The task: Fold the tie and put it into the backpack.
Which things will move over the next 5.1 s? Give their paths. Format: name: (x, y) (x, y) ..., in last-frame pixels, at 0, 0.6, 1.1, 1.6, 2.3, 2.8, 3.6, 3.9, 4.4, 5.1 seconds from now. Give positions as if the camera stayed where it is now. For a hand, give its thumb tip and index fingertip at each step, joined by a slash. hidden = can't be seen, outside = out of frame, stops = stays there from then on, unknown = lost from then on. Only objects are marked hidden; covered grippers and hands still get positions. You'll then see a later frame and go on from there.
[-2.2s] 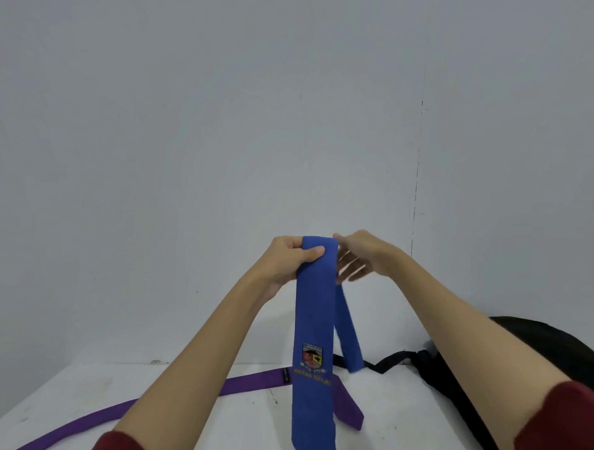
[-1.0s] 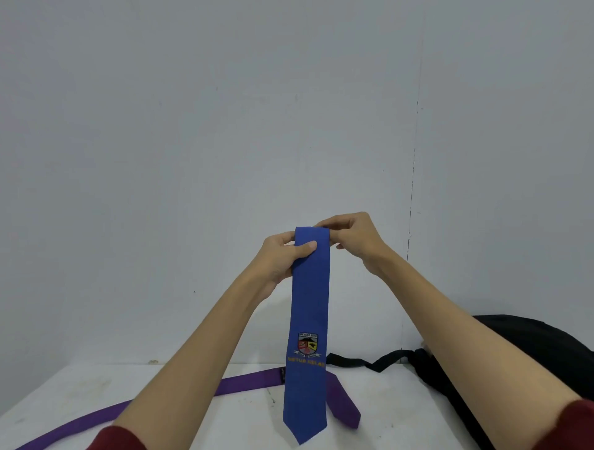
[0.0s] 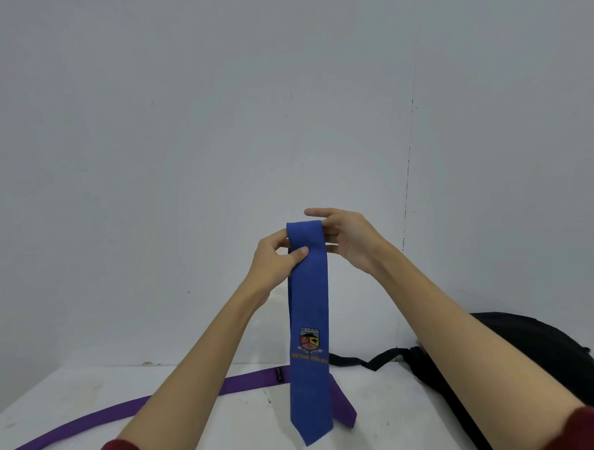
blue tie with crest: (309, 318) (324, 304) (312, 303) (316, 307) (315, 304) (314, 306) (321, 306) (311, 300) (310, 296) (321, 286)
left hand: (306, 243)/(304, 228) (301, 245)/(298, 216) (300, 249)/(300, 238) (305, 253)/(310, 243) (316, 252)/(317, 245) (318, 251)/(318, 245) (304, 261)/(306, 263) (288, 251)/(287, 250) (323, 297)/(321, 293) (323, 306)/(328, 311)
right hand: (320, 225)/(303, 216) (310, 213)/(309, 197) (311, 214)/(314, 196) (312, 214)/(314, 196) (314, 215)/(319, 197) (317, 214)/(322, 198) (316, 219)/(319, 200) (316, 219)/(322, 195) (318, 216)/(327, 190) (336, 207)/(347, 181)

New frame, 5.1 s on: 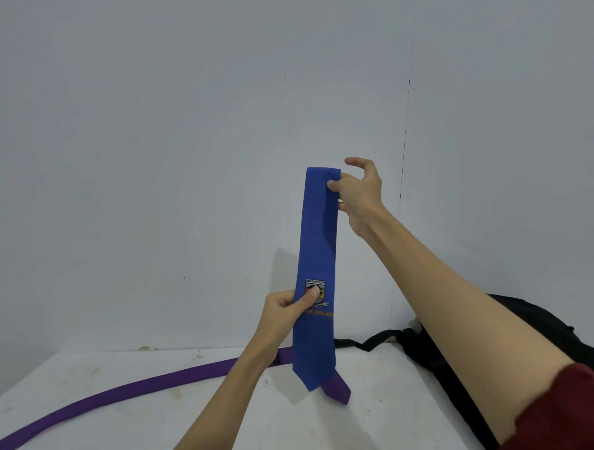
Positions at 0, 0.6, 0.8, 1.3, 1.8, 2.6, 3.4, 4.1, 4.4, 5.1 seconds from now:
blue tie with crest: (316, 269) (322, 268) (319, 272) (311, 275) (317, 277) (311, 285) (306, 284) stops
left hand: (318, 288)/(323, 294) (323, 304)/(326, 303) (327, 303)/(324, 291) (319, 303)/(306, 291) (307, 245)/(293, 223) (303, 263)/(309, 259) (319, 270)/(310, 262) (309, 263)/(305, 266) (312, 278)/(310, 280) (313, 282)/(313, 285)
right hand: (331, 190)/(342, 163) (336, 189)/(347, 162) (328, 189)/(338, 162) (318, 193)/(326, 168) (312, 197)/(320, 171) (312, 200)/(315, 178) (319, 199)/(321, 177) (313, 209)/(304, 178) (315, 205)/(304, 186) (319, 196)/(313, 194)

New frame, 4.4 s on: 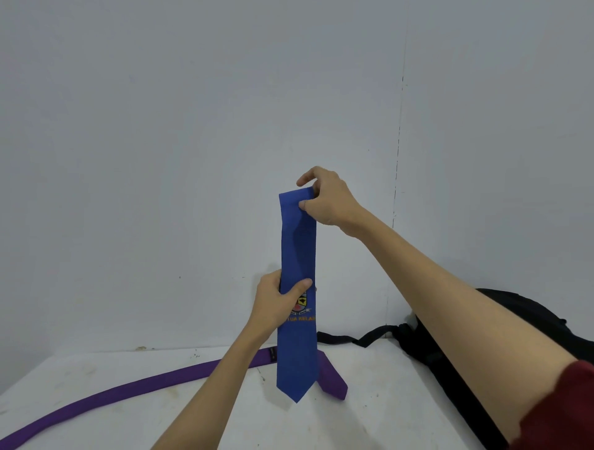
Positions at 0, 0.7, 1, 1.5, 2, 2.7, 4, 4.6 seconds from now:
blue tie with crest: (298, 281) (298, 278) (292, 279) (302, 274) (281, 329) (287, 321) (314, 313) (323, 332)
left hand: (307, 275)/(305, 277) (308, 280)/(308, 282) (306, 284)/(301, 283) (309, 284)/(309, 278) (297, 275)/(299, 274) (286, 269)/(287, 268) (263, 323)/(265, 304) (320, 296)/(308, 264)
right hand: (309, 202)/(298, 184) (313, 193)/(307, 191) (297, 197)/(288, 196) (320, 193)/(313, 188) (305, 290)/(293, 253) (311, 263)/(320, 279) (316, 269)/(319, 272) (317, 267)/(306, 270)

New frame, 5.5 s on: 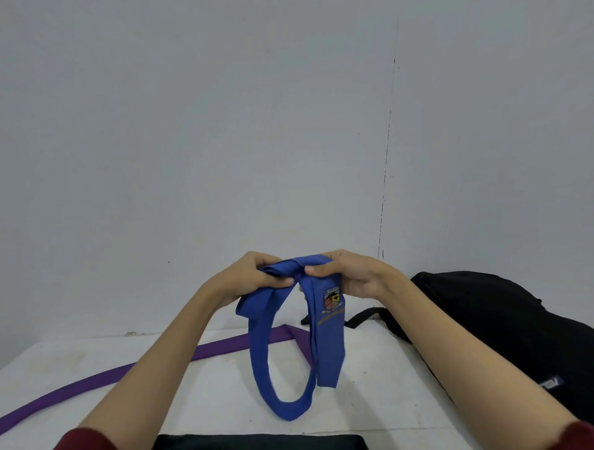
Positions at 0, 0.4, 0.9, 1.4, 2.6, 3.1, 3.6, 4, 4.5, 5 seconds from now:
blue tie with crest: (320, 311) (326, 293) (308, 308) (297, 271) (292, 264) (298, 249) (289, 243) (292, 267) (285, 275) (290, 263)
left hand: (291, 283)/(295, 278) (289, 328)/(293, 318) (285, 273)/(303, 255) (280, 191)/(303, 186) (283, 190)/(290, 198) (272, 173)/(282, 176) (267, 133)/(266, 133) (290, 199)/(297, 200) (265, 184)/(275, 187) (255, 210)/(281, 219)
right hand: (304, 273)/(296, 271) (325, 242)/(320, 241) (296, 270)/(302, 278) (290, 207)/(285, 213) (283, 166)/(286, 165) (285, 151)/(291, 163) (267, 183)/(266, 196) (282, 150)/(276, 146) (268, 197)/(272, 209) (277, 179)/(283, 187)

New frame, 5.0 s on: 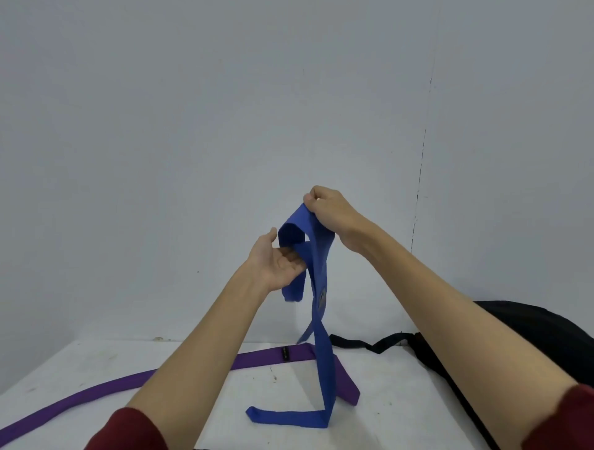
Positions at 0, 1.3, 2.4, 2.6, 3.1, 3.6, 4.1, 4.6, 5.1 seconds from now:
blue tie with crest: (317, 283) (312, 305) (296, 303) (296, 300) (283, 321) (279, 310) (297, 305) (293, 299) (303, 300)
left hand: (285, 227)/(310, 237) (300, 199)/(325, 218) (293, 223)/(303, 220) (281, 227)/(291, 224) (300, 229)/(312, 221) (285, 218)/(295, 203) (259, 234)/(278, 266) (274, 260)/(279, 245) (287, 264)/(277, 256)
right hand: (308, 198)/(315, 206) (297, 201)/(295, 204) (302, 240)/(311, 251) (298, 248)/(306, 258) (284, 248)/(281, 255) (276, 254)/(273, 253) (286, 237)/(281, 240) (291, 232)/(286, 233) (291, 229)/(286, 231)

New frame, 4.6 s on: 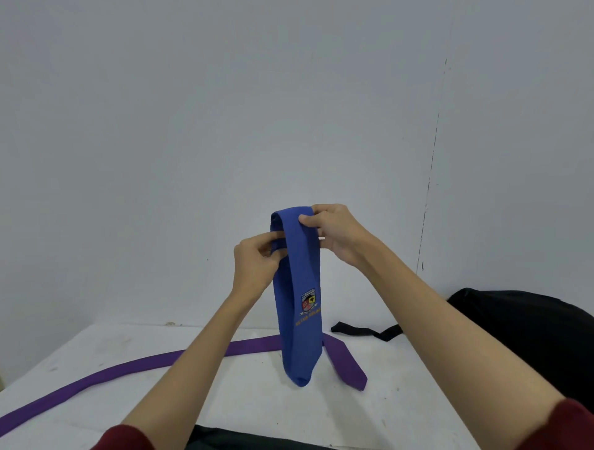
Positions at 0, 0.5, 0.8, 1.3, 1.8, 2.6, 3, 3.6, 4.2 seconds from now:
blue tie with crest: (301, 286) (311, 287) (310, 284) (318, 291) (312, 287) (303, 298) (311, 301) (307, 278) (307, 277)
left hand: (282, 248)/(287, 232) (295, 251)/(285, 243) (298, 248)/(291, 248) (303, 253)/(296, 256) (300, 246)/(304, 242) (292, 236)/(298, 231) (293, 234)/(306, 236) (294, 221)/(302, 217) (320, 271)/(330, 275)
right hand: (299, 219)/(294, 220) (299, 216)/(294, 218) (306, 213)/(302, 215) (310, 216)/(309, 214) (308, 222)/(305, 223) (305, 232)/(311, 232) (307, 233)/(314, 229) (299, 232)/(303, 229) (303, 226)/(303, 233)

